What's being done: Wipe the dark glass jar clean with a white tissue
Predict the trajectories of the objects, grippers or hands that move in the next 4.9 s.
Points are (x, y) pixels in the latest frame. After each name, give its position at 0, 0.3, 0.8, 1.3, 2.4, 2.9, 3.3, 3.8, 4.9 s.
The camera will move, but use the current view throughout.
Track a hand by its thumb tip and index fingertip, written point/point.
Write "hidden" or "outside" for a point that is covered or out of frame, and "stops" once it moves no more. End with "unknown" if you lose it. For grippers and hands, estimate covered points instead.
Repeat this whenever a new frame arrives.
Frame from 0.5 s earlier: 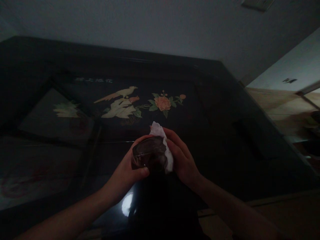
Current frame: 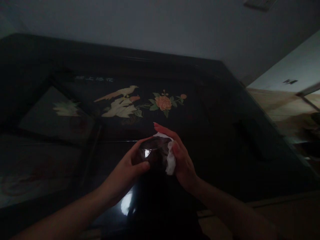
dark glass jar: (154, 153) (157, 152) (154, 154) (154, 149) (152, 156) (159, 148) (154, 146) (157, 148) (156, 150)
white tissue: (170, 153) (171, 149) (169, 145) (167, 144) (159, 156) (170, 138) (163, 136) (166, 138) (166, 141)
left hand: (153, 162)/(155, 139) (154, 161)/(157, 140) (159, 169)/(160, 142) (155, 158)/(156, 139) (162, 164)/(157, 144) (161, 162)/(159, 138) (161, 151)/(159, 133) (163, 154)/(159, 132) (163, 158)/(161, 138)
right hand: (174, 142)/(157, 130) (172, 147)/(168, 129) (169, 144)/(166, 128) (175, 138)/(160, 131) (165, 162)/(147, 141) (175, 132)/(158, 129) (165, 136)/(160, 124) (172, 136)/(159, 128) (170, 134)/(157, 133)

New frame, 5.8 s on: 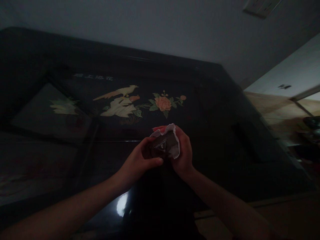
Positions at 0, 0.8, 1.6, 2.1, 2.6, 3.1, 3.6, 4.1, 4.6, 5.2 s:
dark glass jar: (161, 147) (161, 144) (161, 145) (155, 152) (158, 151) (159, 149) (155, 153) (162, 145) (153, 153) (159, 148)
white tissue: (171, 135) hidden hidden (157, 145) (167, 143) (171, 143) (160, 146) (169, 133) (154, 148) (170, 142)

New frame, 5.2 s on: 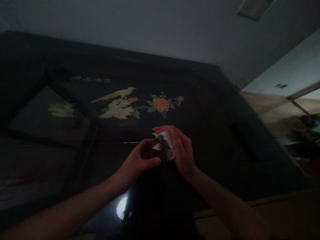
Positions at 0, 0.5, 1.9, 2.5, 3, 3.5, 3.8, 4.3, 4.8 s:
dark glass jar: (157, 149) (157, 147) (149, 153) (156, 154) (157, 149) (151, 153) (157, 147) (151, 152) (159, 144)
white tissue: (168, 143) (169, 139) (152, 153) (162, 145) (166, 143) (155, 149) (168, 141) (155, 145) (169, 135)
right hand: (171, 133)/(155, 136) (171, 128)/(155, 132) (158, 150)/(145, 149) (168, 140)/(153, 138) (170, 130)/(154, 134) (163, 146)/(148, 140) (172, 130)/(155, 132) (162, 145)/(149, 137) (172, 126)/(158, 132)

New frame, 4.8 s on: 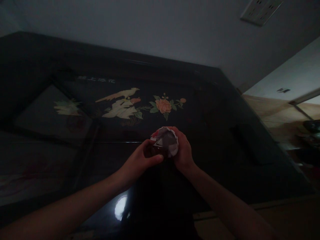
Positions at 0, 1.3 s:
dark glass jar: (161, 145) (157, 153)
white tissue: (170, 136) (160, 148)
right hand: (174, 127)/(160, 132) (167, 144)/(153, 142)

